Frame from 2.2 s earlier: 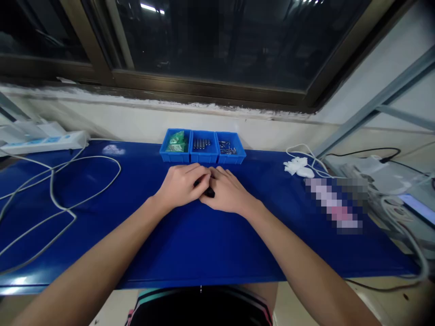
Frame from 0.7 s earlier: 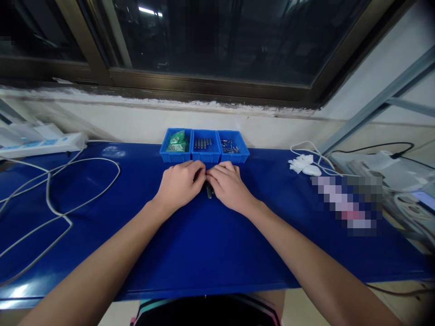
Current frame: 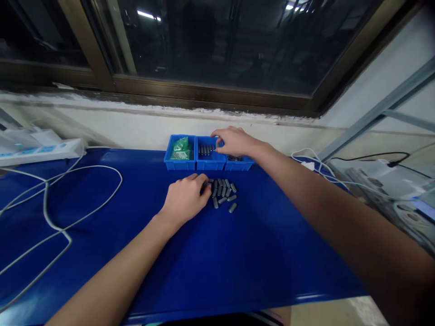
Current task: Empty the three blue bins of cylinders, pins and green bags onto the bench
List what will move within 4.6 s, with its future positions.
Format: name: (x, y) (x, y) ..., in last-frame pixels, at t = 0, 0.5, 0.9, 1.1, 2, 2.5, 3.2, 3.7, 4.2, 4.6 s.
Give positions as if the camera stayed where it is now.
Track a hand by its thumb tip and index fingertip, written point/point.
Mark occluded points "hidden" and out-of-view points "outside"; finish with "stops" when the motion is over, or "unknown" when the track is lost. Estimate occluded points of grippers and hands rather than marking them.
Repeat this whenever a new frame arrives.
left hand: (207, 186)/(206, 184) (207, 185)/(206, 183) (207, 186)/(206, 183) (207, 186)/(206, 183) (203, 189)/(203, 184) (204, 179)/(199, 174) (206, 177)/(201, 172) (205, 180)/(206, 179) stops
right hand: (219, 149)/(211, 139) (218, 154)/(218, 150) (216, 150)/(215, 151) (212, 149)/(213, 145) (210, 190)/(209, 188) (203, 186)/(205, 178) (206, 186)/(204, 177) (223, 155)/(218, 151) (215, 154)/(215, 148) (218, 153)/(217, 146)

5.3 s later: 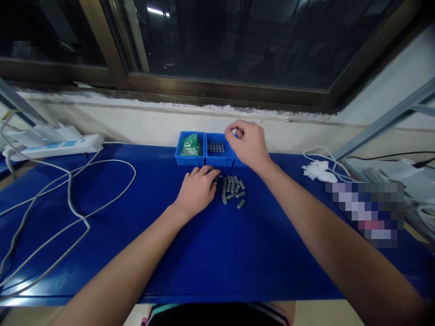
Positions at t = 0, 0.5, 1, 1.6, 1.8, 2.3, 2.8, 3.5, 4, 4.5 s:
small gray metal cylinder: hidden hidden (217, 177) (216, 179) (219, 175) (217, 144) (210, 148) hidden hidden hidden
small gray metal cylinder: hidden hidden hidden hidden hidden hidden hidden (209, 180) (214, 162) (215, 165)
left hand: (213, 182)/(219, 172) (213, 179)/(220, 177) (209, 177)/(209, 171) (210, 184)/(211, 175) (210, 184)/(209, 178) (214, 181)/(209, 172) (214, 181)/(210, 173) (208, 183)/(211, 174) (210, 166)/(212, 155) (215, 167)/(215, 157)
right hand: (226, 130)/(224, 134) (220, 179)/(217, 179) (218, 178)/(221, 182) (217, 182)/(215, 175) (220, 179)/(217, 173) (220, 149)/(217, 145) (215, 158)/(214, 157) (214, 137)/(213, 139) (215, 172)/(212, 160) (217, 172)/(214, 163)

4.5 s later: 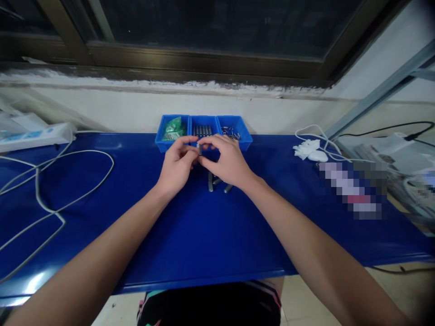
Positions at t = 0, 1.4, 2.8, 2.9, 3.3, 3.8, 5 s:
small gray metal cylinder: (199, 149) (199, 152) (196, 134) (195, 133) (193, 132) hidden hidden
left hand: (198, 152)/(199, 141) (199, 152)/(199, 146) (198, 157)/(201, 155) (198, 157)/(201, 155) (219, 176)/(214, 160) (218, 193)/(216, 166) (194, 168)/(205, 163)
right hand: (201, 157)/(197, 147) (202, 158)/(198, 151) (201, 142)/(203, 139) (202, 142)/(202, 138) (201, 127)/(199, 127) (209, 169)/(199, 162) (219, 166)/(208, 162)

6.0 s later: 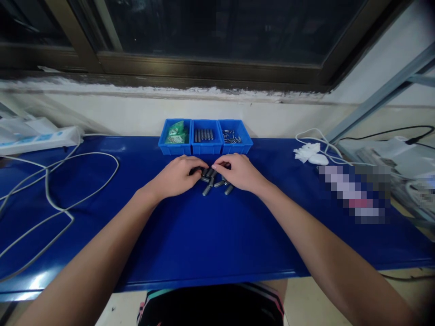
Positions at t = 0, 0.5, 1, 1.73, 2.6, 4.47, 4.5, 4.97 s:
small gray metal cylinder: hidden (207, 169) (206, 170) (214, 159) (203, 135) hidden hidden hidden
left hand: (200, 171)/(210, 169) (200, 169)/(208, 169) (197, 168)/(208, 169) (207, 168)/(211, 166) (206, 172)/(209, 165) (200, 170)/(205, 167) (199, 169)/(205, 167) (195, 167)/(201, 167)
right hand: (212, 166)/(212, 170) (210, 171)/(208, 168) (207, 172)/(205, 171) (215, 162)/(212, 156) (209, 142)/(209, 141) outside outside (202, 165)/(197, 160)

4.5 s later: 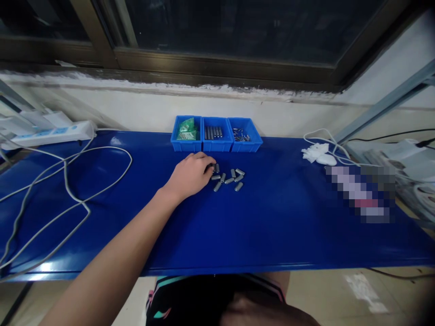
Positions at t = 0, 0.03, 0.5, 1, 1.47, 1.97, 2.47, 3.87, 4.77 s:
small gray metal cylinder: hidden hidden hidden hidden hidden hidden hidden (211, 156) (218, 133)
left hand: (211, 167)/(215, 164) (210, 166)/(215, 164) (206, 164)/(211, 164) (213, 157)/(214, 141) (218, 158)/(215, 145) (210, 157)/(208, 155) (208, 158)/(208, 157) (211, 159)/(211, 150) (212, 169)/(212, 163)
right hand: (234, 318)/(224, 321) outside (213, 162)/(209, 157) (214, 168)/(209, 155) (216, 167)/(212, 160) unknown

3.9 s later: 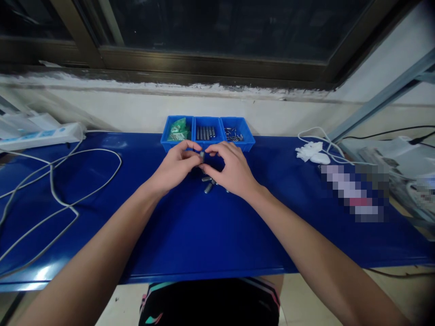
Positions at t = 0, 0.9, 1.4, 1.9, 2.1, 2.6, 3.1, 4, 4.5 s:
small gray metal cylinder: (202, 157) (211, 133) (211, 132) (212, 133) (212, 133) (211, 134) (209, 133) (213, 132) (213, 132)
left hand: (202, 160)/(201, 150) (204, 170)/(205, 164) (206, 174)/(205, 168) (206, 173)/(205, 166) (206, 173)/(205, 166) (205, 173)/(205, 167) (205, 173)/(205, 166) (234, 241)/(249, 203) (238, 117)/(233, 125)
right hand: (204, 164)/(204, 155) (215, 144)/(215, 136) (219, 142)/(220, 137) unknown

